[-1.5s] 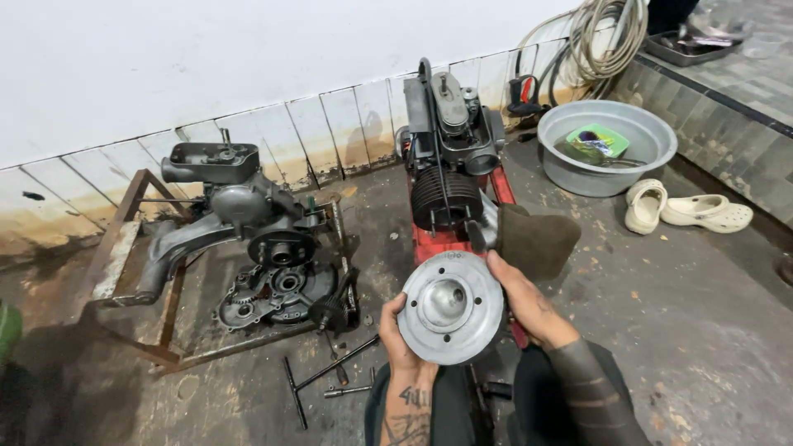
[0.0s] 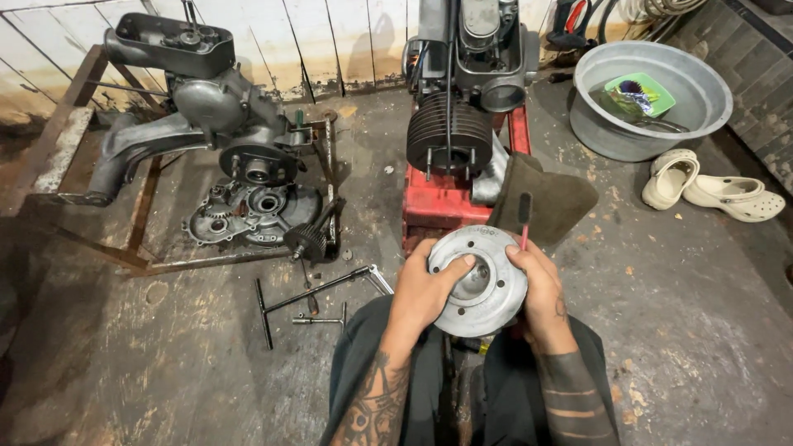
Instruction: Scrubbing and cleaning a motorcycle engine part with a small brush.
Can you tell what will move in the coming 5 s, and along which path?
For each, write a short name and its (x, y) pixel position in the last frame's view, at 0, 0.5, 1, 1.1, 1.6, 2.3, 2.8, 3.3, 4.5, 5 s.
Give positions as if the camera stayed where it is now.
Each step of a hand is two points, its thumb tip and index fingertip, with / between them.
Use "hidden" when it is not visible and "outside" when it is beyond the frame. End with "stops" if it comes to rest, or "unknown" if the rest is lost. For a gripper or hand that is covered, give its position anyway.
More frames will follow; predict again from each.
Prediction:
small red-handled brush: (524, 233) (516, 229) (514, 229) (513, 229) (512, 229) (510, 228) (510, 229) (509, 229) (512, 228) (536, 217)
left hand: (476, 260)/(450, 248) (465, 256)/(448, 244) (467, 254)/(447, 242) (467, 254)/(445, 242) (458, 255)/(447, 242) (459, 254)/(445, 242) (459, 255)/(445, 243) (460, 254)/(446, 242) (464, 255)/(447, 239) (424, 237)/(442, 220)
right hand: (502, 243)/(498, 228) (489, 238)/(491, 223) (478, 234)/(492, 221) (482, 237)/(494, 224) (482, 240)/(487, 222) (484, 238)/(484, 222) (479, 236)/(486, 222) (477, 236)/(480, 222) (485, 245)/(483, 223) (527, 235)/(513, 211)

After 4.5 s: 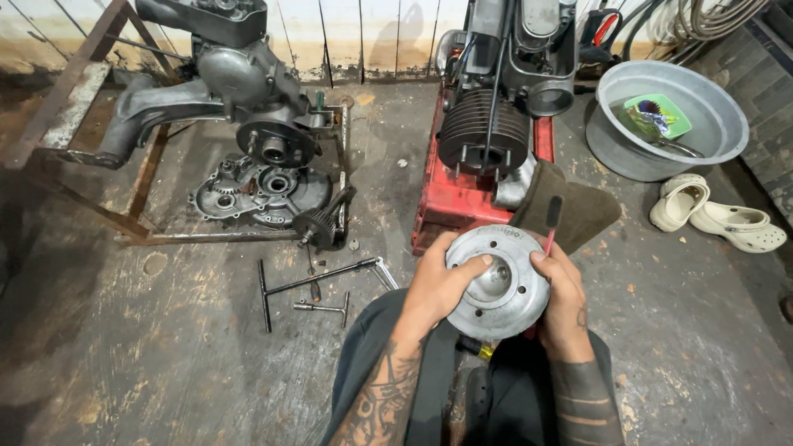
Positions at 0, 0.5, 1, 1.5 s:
round silver cylinder head: (497, 282) (508, 273) (495, 243) (453, 229)
small red-handled brush: (550, 235) (569, 227) (561, 228) (525, 232)
left hand: (494, 257)/(472, 239) (455, 235)/(471, 219) (424, 242)/(466, 227) (404, 248)/(443, 231)
right hand: (524, 250)/(516, 227) (560, 244)/(543, 218) (557, 243)/(532, 220) (510, 254)/(517, 211)

